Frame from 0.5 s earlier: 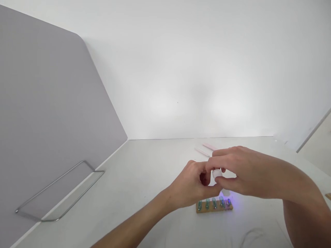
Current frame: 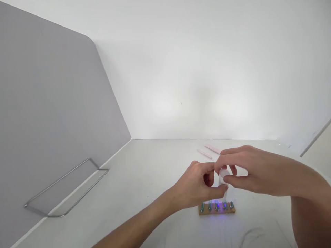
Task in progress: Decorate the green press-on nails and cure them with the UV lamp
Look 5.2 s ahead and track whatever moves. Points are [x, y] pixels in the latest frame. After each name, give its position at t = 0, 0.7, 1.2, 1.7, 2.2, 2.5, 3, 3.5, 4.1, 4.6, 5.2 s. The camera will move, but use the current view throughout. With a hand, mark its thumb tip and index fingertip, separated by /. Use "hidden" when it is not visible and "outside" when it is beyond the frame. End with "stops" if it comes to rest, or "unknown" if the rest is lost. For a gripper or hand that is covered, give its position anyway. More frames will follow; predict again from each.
left hand: [222, 190]/[221, 186] [217, 189]/[219, 186] [219, 190]/[212, 188] [221, 189]/[220, 185] [223, 189]/[219, 186] [221, 189]/[216, 188] [222, 186]/[219, 185] [221, 186]/[208, 185] [225, 189]/[224, 188] [224, 188]/[219, 188] [224, 189]/[219, 186]
right hand: [229, 176]/[221, 186] [228, 176]/[218, 188] [227, 175]/[222, 187] [229, 174]/[225, 184] [230, 176]/[222, 184] [232, 176]/[223, 187] [229, 174]/[224, 185] [232, 175]/[231, 187] [227, 177]/[216, 183] [228, 175]/[220, 186] [231, 176]/[223, 186]

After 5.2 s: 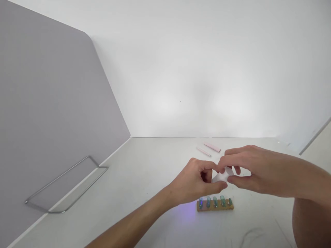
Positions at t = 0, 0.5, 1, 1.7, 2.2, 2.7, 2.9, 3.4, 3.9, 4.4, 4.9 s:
small white handheld UV lamp: [222, 177] [222, 176] [222, 176] [229, 180] [225, 179] [226, 180] [221, 176] [221, 177] [223, 177] [228, 179] [221, 175]
left hand: [225, 187]/[219, 184] [225, 186]/[220, 184] [225, 187]/[221, 185] [226, 184]/[206, 185] [227, 184]/[209, 186] [226, 185]/[205, 185] [227, 186]/[214, 187] [228, 186]/[221, 186] [227, 187]/[220, 188] [223, 186]/[205, 186] [226, 184]/[223, 183]
right hand: [231, 175]/[224, 184] [230, 172]/[226, 183] [231, 173]/[227, 183] [231, 173]/[225, 185] [230, 172]/[225, 184] [230, 172]/[224, 184] [228, 171]/[222, 181] [228, 172]/[223, 182] [232, 175]/[227, 182] [232, 174]/[220, 184] [231, 170]/[235, 181]

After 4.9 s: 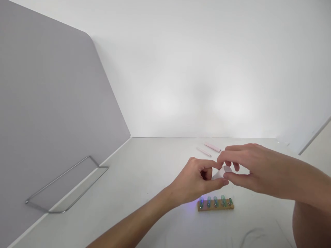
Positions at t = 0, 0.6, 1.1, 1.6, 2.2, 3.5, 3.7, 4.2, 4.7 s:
small white handheld UV lamp: [220, 175] [221, 177] [224, 178] [225, 178] [227, 180] [222, 178] stops
left hand: [225, 184]/[222, 183] [226, 185]/[225, 182] [223, 184]/[211, 186] [223, 185]/[210, 186] [223, 186]/[215, 186] [224, 191]/[217, 187] [226, 192]/[218, 189] [224, 189]/[220, 185] [223, 188]/[218, 185]
right hand: [231, 170]/[234, 181] [230, 171]/[231, 183] [228, 170]/[230, 185] [232, 170]/[238, 184] [231, 169]/[234, 185] [234, 175]/[225, 189] [234, 175]/[224, 186] [234, 175]/[230, 187] [232, 176]/[221, 185]

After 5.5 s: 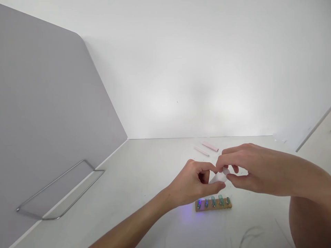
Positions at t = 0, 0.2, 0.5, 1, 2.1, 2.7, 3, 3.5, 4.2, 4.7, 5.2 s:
small white handheld UV lamp: [220, 177] [221, 178] [227, 179] [227, 179] [220, 177] [218, 176] [225, 180] [222, 178] [220, 175] [222, 178] [222, 178]
left hand: [222, 187]/[221, 184] [223, 188]/[218, 187] [220, 187]/[204, 184] [219, 186]/[203, 184] [223, 186]/[214, 186] [222, 185]/[211, 186] [223, 186]/[213, 187] [223, 184]/[206, 186] [222, 184]/[209, 185] [220, 184]/[202, 183] [219, 184]/[201, 183]
right hand: [232, 173]/[226, 185] [233, 173]/[227, 186] [232, 172]/[230, 186] [233, 173]/[232, 186] [232, 173]/[227, 185] [229, 172]/[221, 182] [231, 172]/[222, 184] [232, 173]/[223, 185] [233, 173]/[232, 186] [232, 171]/[225, 183] [231, 172]/[222, 183]

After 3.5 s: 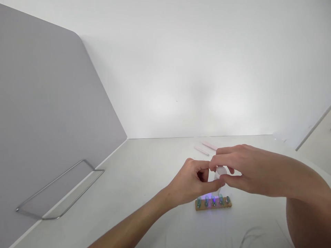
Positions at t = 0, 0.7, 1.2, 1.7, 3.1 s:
small white handheld UV lamp: [219, 178] [218, 176] [219, 179] [219, 178] [219, 185]
left hand: [220, 184]/[203, 186] [219, 184]/[207, 185] [217, 185]/[200, 184] [216, 184]/[198, 184] [222, 190]/[222, 185]
right hand: [229, 173]/[220, 185] [231, 173]/[228, 186] [229, 172]/[222, 184] [228, 172]/[219, 183] [235, 193]/[228, 191]

